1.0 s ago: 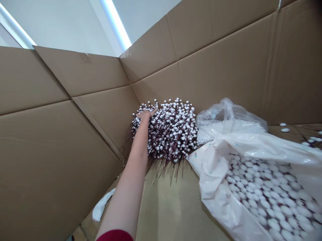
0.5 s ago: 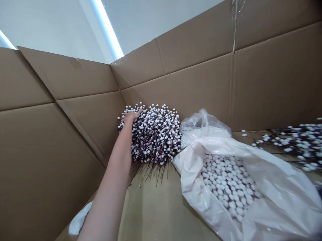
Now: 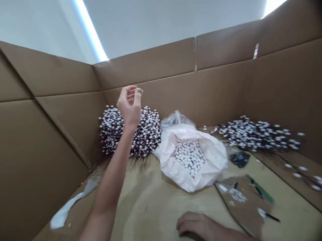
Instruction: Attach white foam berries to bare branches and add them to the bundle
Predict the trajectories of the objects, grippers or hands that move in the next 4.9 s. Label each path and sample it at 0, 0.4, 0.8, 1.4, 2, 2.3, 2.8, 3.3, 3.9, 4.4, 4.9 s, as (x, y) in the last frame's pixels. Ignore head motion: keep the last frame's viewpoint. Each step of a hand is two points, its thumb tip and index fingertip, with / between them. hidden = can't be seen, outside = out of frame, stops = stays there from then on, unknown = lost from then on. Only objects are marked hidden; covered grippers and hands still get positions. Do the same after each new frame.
brown branch with a few white berries: (303, 175) (303, 175) (303, 175) (312, 167) outside (275, 157) (199, 136) (183, 147) (189, 148) stops
left hand: (138, 90)/(137, 89) (182, 129)/(186, 123) (182, 131)/(178, 122) (169, 128)/(160, 120) (216, 149)/(212, 128) (228, 179)/(230, 180) (203, 178)/(201, 175) (195, 180)/(195, 180) (198, 182)/(198, 182) stops
right hand: outside outside/(204, 232) (302, 158)/(299, 156) (309, 165)/(299, 156) outside (289, 162)/(279, 156) (260, 111)/(253, 107) (245, 137)/(245, 138) (242, 143)/(243, 145) (244, 147)/(243, 149) (242, 148)/(242, 150)

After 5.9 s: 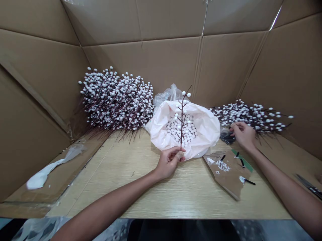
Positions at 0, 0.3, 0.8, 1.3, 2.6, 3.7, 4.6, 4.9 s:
right hand: (232, 126)/(230, 127) (232, 127)/(230, 128) (231, 127)/(229, 128) (231, 128)/(230, 129) (231, 128)/(229, 129) (229, 127)/(228, 128) (238, 124)/(238, 126) (259, 138)/(257, 138)

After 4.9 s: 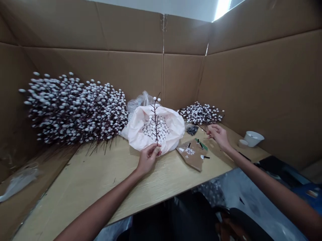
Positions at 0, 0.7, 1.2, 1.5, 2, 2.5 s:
small black glue applicator stick: (206, 157) (208, 157) (209, 150) (190, 133) (159, 127) (158, 132)
right hand: (209, 128)/(208, 129) (209, 157)/(209, 158) (210, 151)/(211, 153) (192, 134)/(191, 134) (164, 128)/(162, 127) (165, 133)/(161, 133)

